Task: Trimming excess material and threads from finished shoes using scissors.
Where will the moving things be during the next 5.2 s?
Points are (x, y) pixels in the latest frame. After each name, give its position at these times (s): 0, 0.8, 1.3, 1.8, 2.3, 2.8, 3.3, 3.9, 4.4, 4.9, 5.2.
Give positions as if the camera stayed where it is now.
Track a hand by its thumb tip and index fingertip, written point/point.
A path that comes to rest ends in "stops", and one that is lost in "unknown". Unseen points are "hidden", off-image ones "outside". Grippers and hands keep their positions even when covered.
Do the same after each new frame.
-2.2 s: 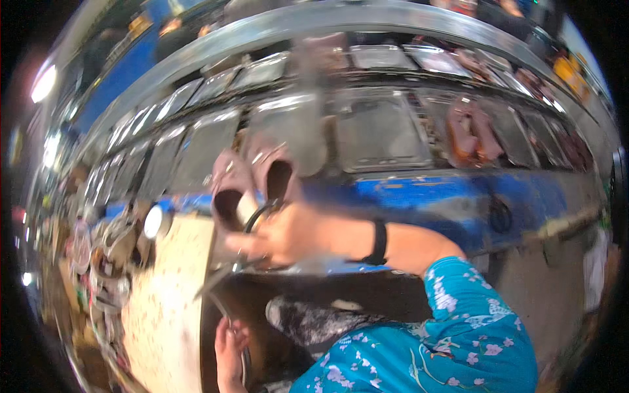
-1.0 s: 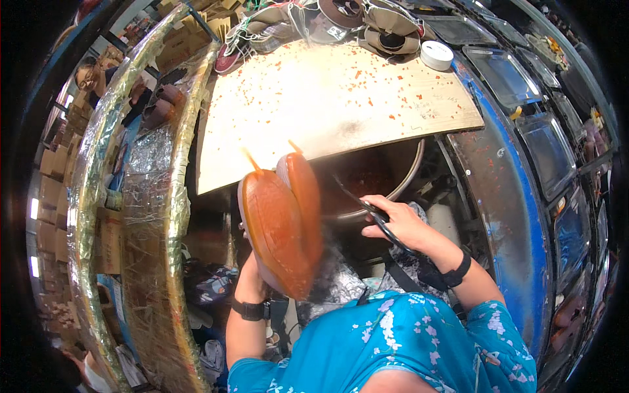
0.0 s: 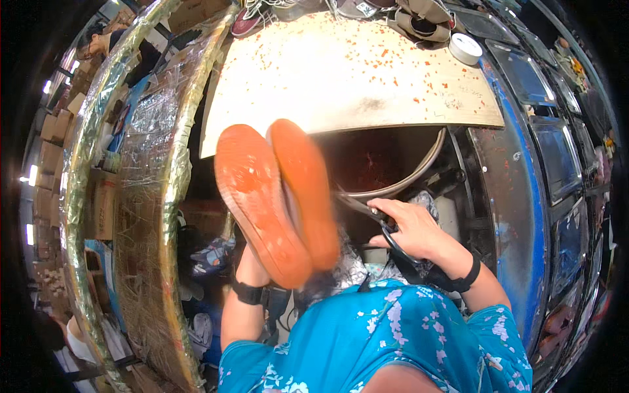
black-handled scissors: (378, 216) (362, 228) (396, 194) (439, 200) (541, 265) (562, 312) (587, 290) (303, 224) (405, 182) (364, 189) (373, 193)
pair of mauve shoes with orange soles: (278, 201) (281, 188) (269, 163) (186, 41) hidden hidden hidden (174, 55) stops
pair of mauve shoes with orange soles: (557, 322) (557, 322) (557, 322) (557, 322) (557, 322) (563, 302) (571, 295) (335, 152) (320, 168) (295, 215) (304, 212)
left hand: (288, 208)/(304, 205) (284, 218)/(299, 213) (277, 170)/(281, 169) (162, 62)/(166, 60) (346, 193)/(348, 187) (356, 180)/(339, 179) (356, 174)/(349, 171) (311, 164)/(297, 154) (312, 167)/(308, 172) (294, 223)/(304, 209) (301, 218)/(311, 209)
right hand: (373, 241)/(373, 203) (368, 255)/(361, 214) (385, 215)/(387, 188) (425, 210)/(428, 196) (535, 278)/(546, 267) (553, 320)/(566, 319) (579, 289)/(590, 290) (340, 223)/(314, 197) (393, 200)/(394, 180) (355, 212)/(358, 172) (364, 210)/(369, 182)

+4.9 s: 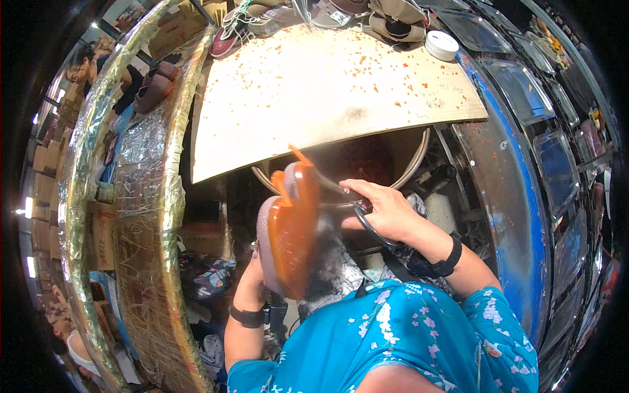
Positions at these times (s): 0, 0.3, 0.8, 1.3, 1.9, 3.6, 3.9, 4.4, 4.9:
black-handled scissors: (354, 199) (363, 201) (375, 217) (379, 195) (380, 201) (363, 196) (347, 202) (462, 240) (517, 278)
pair of mauve shoes with orange soles: (290, 231) (298, 227) (310, 222) (310, 236) (304, 231) (143, 325) hidden hidden hidden
left hand: (290, 239)/(298, 224) (296, 233)/(305, 223) (298, 230)/(303, 221) (291, 241)/(298, 227) (288, 240)/(294, 226) (141, 309)/(141, 301) (202, 392)/(200, 386) (294, 234)/(295, 217) (373, 192)/(362, 186)
right hand: (347, 223)/(346, 184) (357, 219)/(358, 191) (370, 234)/(367, 207) (384, 220)/(375, 186) (380, 222)/(377, 195) (352, 209)/(352, 192) (337, 220)/(345, 203) (457, 256)/(460, 231) (511, 289)/(522, 278)

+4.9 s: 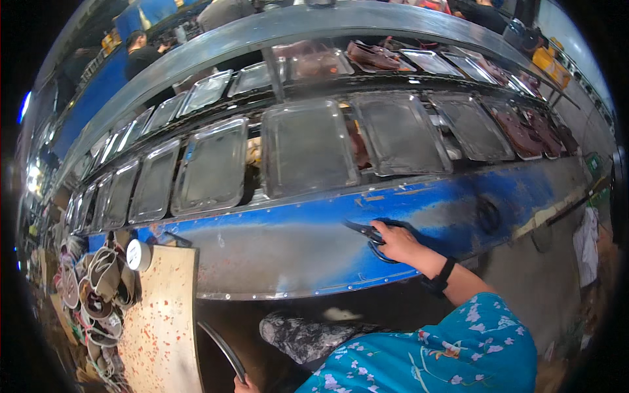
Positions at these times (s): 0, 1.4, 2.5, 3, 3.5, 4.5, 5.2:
black-handled scissors: (371, 233) (222, 356) (231, 366) (223, 364) (224, 369) (222, 374) (222, 362)
left hand: (248, 375)/(244, 377) (236, 391)/outside outside (241, 391)/(243, 392) outside outside outside
right hand: (382, 243)/(374, 223) (235, 351)/(212, 351) (245, 363)/(219, 358) (236, 361)/(214, 358) (237, 365)/(214, 360) (236, 371)/(212, 366) (239, 358)/(211, 356)

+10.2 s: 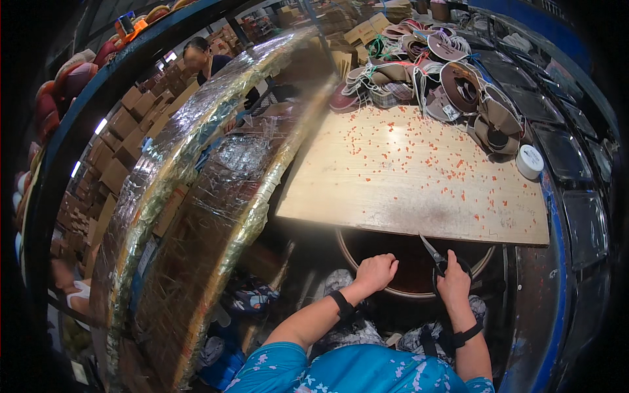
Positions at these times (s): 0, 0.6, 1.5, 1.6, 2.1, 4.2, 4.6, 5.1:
black-handled scissors: (438, 262) (437, 263) (434, 254) (434, 254) (435, 255) hidden (433, 246) (387, 279)
pair of mauve shoes with orange soles: hidden hidden hidden hidden hidden (563, 363) (414, 263) (395, 254)
left hand: (398, 262)/(392, 263) (395, 263)/(390, 262) (392, 261)/(387, 260) (392, 261)/(387, 259) (392, 260)/(386, 259) (403, 256)/(402, 254) (413, 266)/(399, 245) (370, 240)/(370, 234)

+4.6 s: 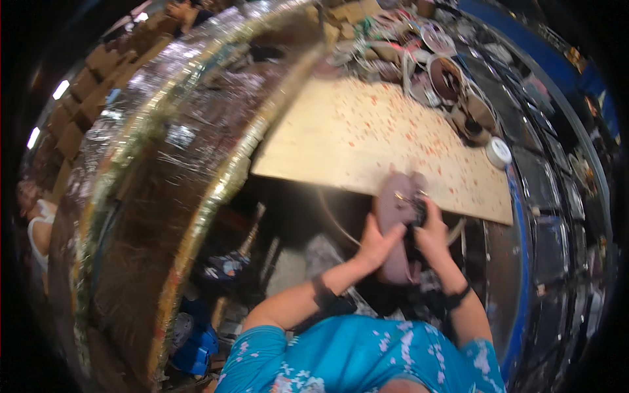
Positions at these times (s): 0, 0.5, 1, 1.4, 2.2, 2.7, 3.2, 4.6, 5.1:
black-handled scissors: (419, 211) (376, 239) (418, 224) (418, 248) (406, 251) (406, 269) (393, 269) (430, 229) (429, 238)
pair of mauve shoes with orange soles: (401, 226) (381, 216) (379, 216) (344, 222) (348, 246) (340, 234) (341, 223) (366, 209) (274, 51)
left hand: (402, 228)/(385, 208) (356, 202)/(352, 197) (389, 220)/(369, 224) (345, 216)/(352, 218) (349, 249)/(355, 247) (347, 236)/(354, 231) (339, 222)/(351, 213) (362, 253)/(353, 245) (291, 63)/(275, 46)
right hand: (421, 228)/(430, 200) (381, 258)/(381, 226) (407, 241)/(412, 219) (410, 261)/(412, 242) (397, 266)/(402, 243) (399, 286)/(404, 259) (391, 285)/(397, 264) (430, 241)/(439, 220) (427, 249)/(435, 228)

